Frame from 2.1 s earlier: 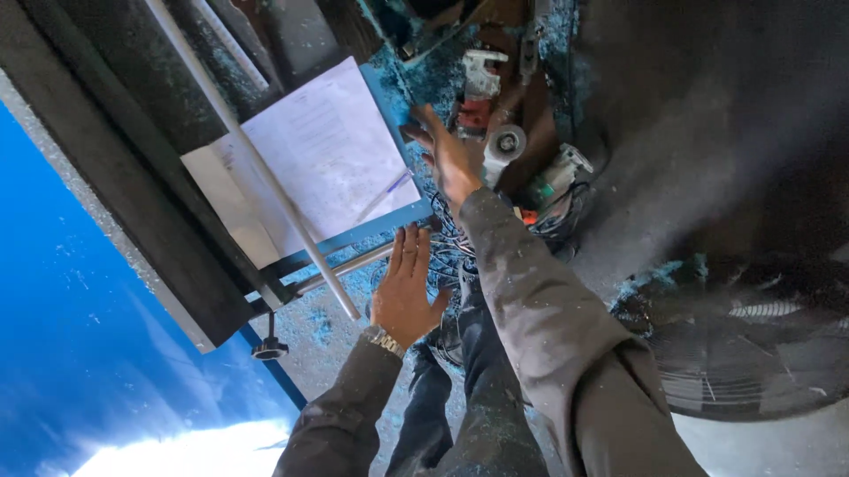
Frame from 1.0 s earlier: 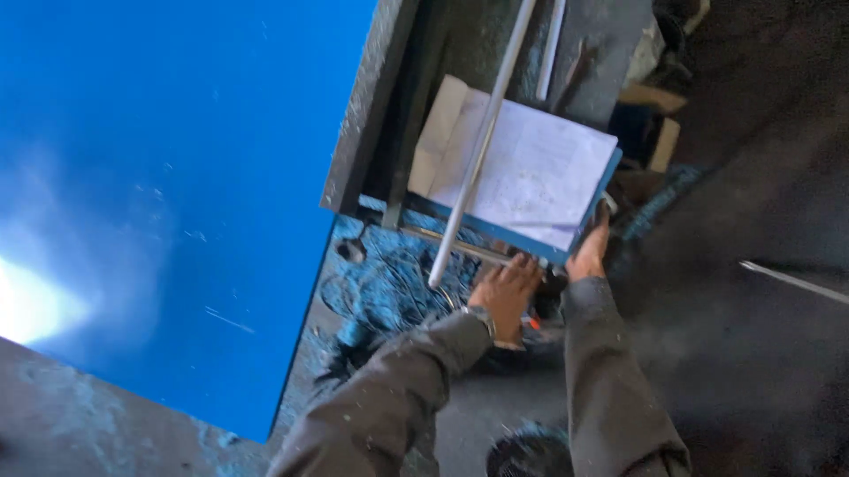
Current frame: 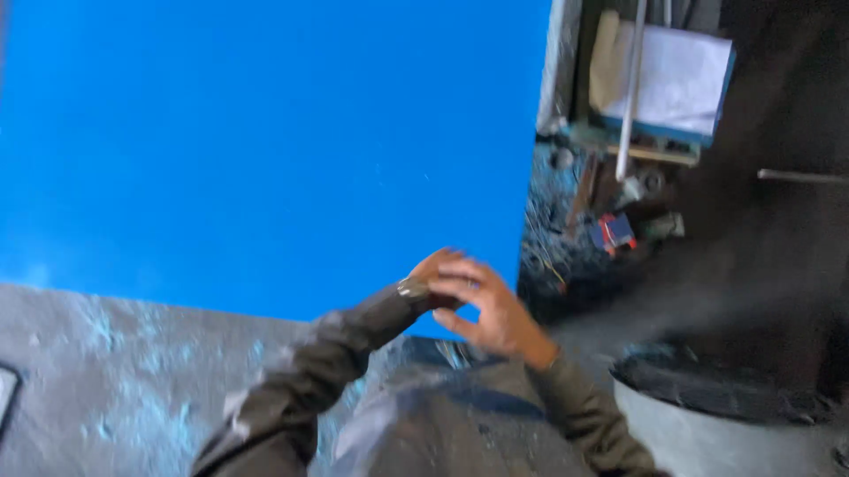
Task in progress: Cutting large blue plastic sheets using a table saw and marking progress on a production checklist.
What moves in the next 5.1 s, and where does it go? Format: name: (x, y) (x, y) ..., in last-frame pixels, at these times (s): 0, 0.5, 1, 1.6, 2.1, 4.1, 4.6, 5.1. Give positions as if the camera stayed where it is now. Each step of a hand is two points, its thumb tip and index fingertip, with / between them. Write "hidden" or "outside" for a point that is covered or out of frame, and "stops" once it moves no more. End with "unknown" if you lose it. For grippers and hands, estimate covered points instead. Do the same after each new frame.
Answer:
large blue plastic sheet: (272, 152) (197, 79) (178, 47) (166, 8) outside outside outside outside
left hand: (473, 288)/(482, 264) (210, 304)/(189, 240) (179, 266)/(169, 196) (184, 262)/(164, 184) (176, 256)/(173, 178) unknown
right hand: (439, 325)/(432, 287) (424, 303)/(433, 258) (421, 255)/(428, 208) (436, 253)/(437, 198) (427, 250)/(435, 187) (402, 222)/(410, 164) (434, 236)/(441, 172) (427, 226)/(435, 166)

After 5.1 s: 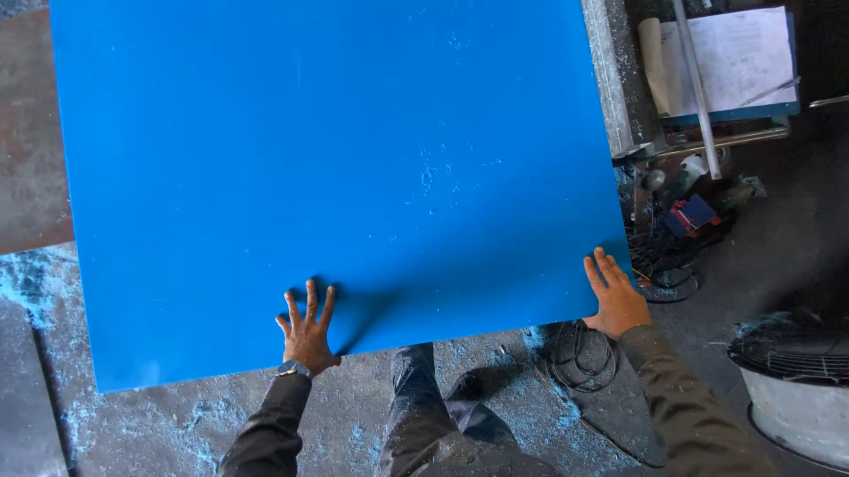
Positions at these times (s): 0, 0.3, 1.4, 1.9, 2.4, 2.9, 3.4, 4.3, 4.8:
large blue plastic sheet: (338, 159) (333, 165) (343, 168) (343, 172) (363, 173) (362, 171) (338, 170) (356, 152) (351, 160)
left hand: (341, 365)/(332, 290) (345, 364)/(334, 289) (347, 348)/(335, 272) (347, 341)/(336, 265) (357, 327)/(341, 250) (359, 316)/(340, 241) (357, 309)/(337, 233) (355, 290)/(333, 214) (351, 277)/(332, 202)
right hand: (584, 315)/(587, 258) (587, 310)/(586, 249) (591, 298)/(590, 236) (594, 289)/(590, 222) (592, 258)/(587, 193) (591, 244)/(585, 179) (595, 226)/(581, 165) (593, 198)/(577, 134) (587, 203)/(577, 138)

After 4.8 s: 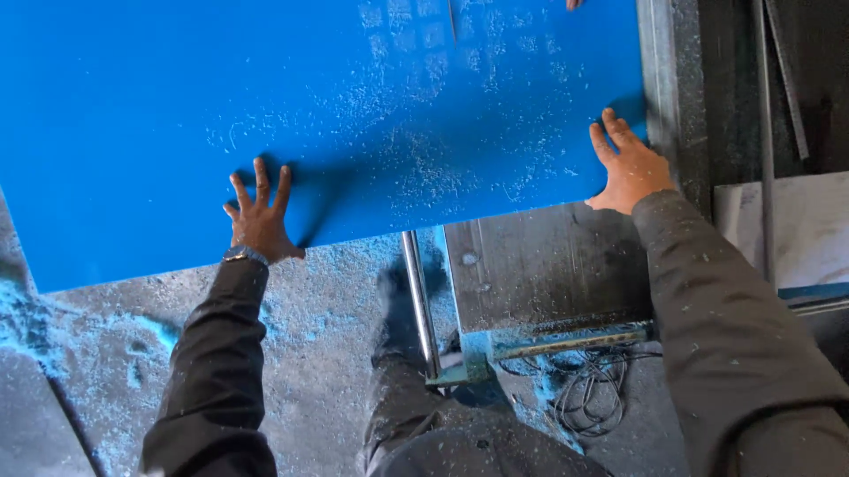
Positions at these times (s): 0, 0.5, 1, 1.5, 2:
large blue plastic sheet: (312, 119) (323, 125) (331, 129) (343, 137) (351, 136)
left hand: (306, 261)/(287, 170) (303, 251)/(286, 157) (301, 247)/(284, 151) (303, 245)/(288, 150) (303, 238)/(290, 140)
right hand: (593, 204)/(593, 125) (594, 203)/(600, 123) (595, 197)/(599, 115) (600, 192)/(603, 113) (609, 191)/(614, 109)

